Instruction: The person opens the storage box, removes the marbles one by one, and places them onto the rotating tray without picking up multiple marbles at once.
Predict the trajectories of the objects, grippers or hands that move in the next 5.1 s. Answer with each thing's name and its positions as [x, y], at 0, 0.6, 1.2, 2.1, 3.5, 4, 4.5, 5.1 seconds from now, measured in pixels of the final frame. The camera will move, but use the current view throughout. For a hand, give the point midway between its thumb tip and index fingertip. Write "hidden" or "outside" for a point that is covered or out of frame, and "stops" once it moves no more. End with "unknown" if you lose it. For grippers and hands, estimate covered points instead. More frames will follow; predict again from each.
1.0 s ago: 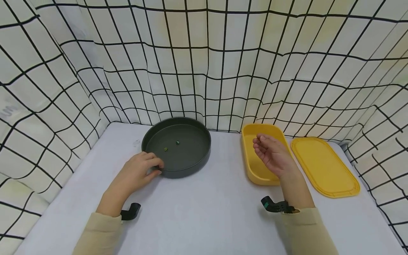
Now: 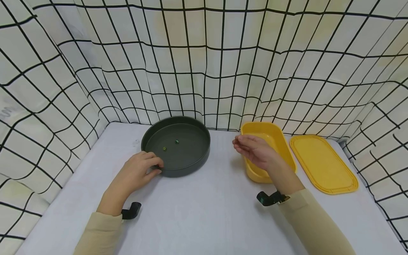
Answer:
red marble: [235, 142] [221, 141] [204, 141] [177, 147] hidden hidden hidden hidden
right hand: [228, 138] [215, 137] [198, 136] [172, 144] [168, 160] [181, 151] [229, 145] [247, 154]

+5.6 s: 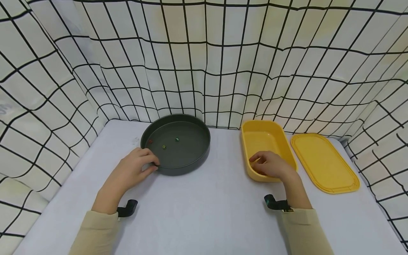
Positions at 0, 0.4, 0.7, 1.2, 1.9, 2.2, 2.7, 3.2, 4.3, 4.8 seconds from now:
green glass marble: hidden hidden hidden hidden hidden hidden hidden [254, 150] [244, 148] [233, 150]
right hand: [243, 164] [244, 167] [244, 167] [245, 169] [244, 167] [244, 164] [246, 153] [246, 148] [235, 145] [224, 146]

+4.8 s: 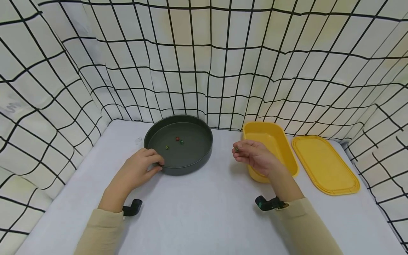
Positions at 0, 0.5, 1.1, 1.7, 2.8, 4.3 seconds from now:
green glass marble: [236, 150] [227, 148] [215, 144] [195, 148] hidden hidden
right hand: [227, 146] [220, 144] [207, 139] [188, 144] [172, 156] [228, 144]

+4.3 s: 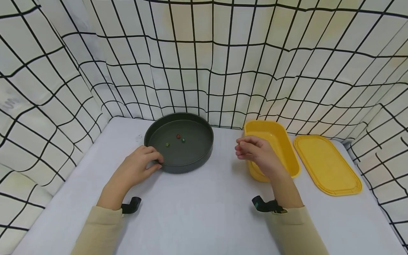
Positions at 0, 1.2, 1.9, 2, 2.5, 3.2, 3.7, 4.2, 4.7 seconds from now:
right hand: [229, 143] [254, 146] [252, 160] [250, 162] [247, 168] [248, 170] [251, 170] [251, 168] [250, 157]

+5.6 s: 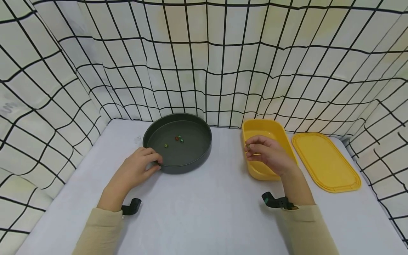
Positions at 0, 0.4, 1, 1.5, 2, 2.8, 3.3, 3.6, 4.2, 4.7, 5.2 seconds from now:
yellow-green glass marble: [247, 148] [235, 148] [214, 148] [201, 150] [183, 150] hidden hidden [182, 133] stops
right hand: [240, 146] [229, 144] [211, 143] [198, 144] [182, 144] [171, 148] [169, 155] [172, 150] [222, 146] [236, 145] [253, 142]

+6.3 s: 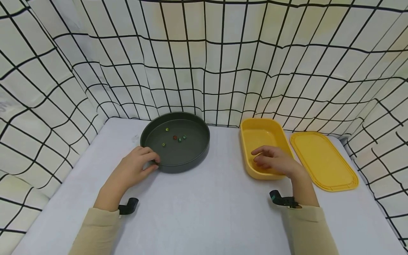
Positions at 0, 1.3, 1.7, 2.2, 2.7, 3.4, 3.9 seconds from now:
blue marble: hidden hidden hidden hidden [256, 159] [249, 151] [234, 150]
right hand: [245, 157] [245, 171] [245, 169] [245, 165] [246, 156] [239, 149] [224, 146]

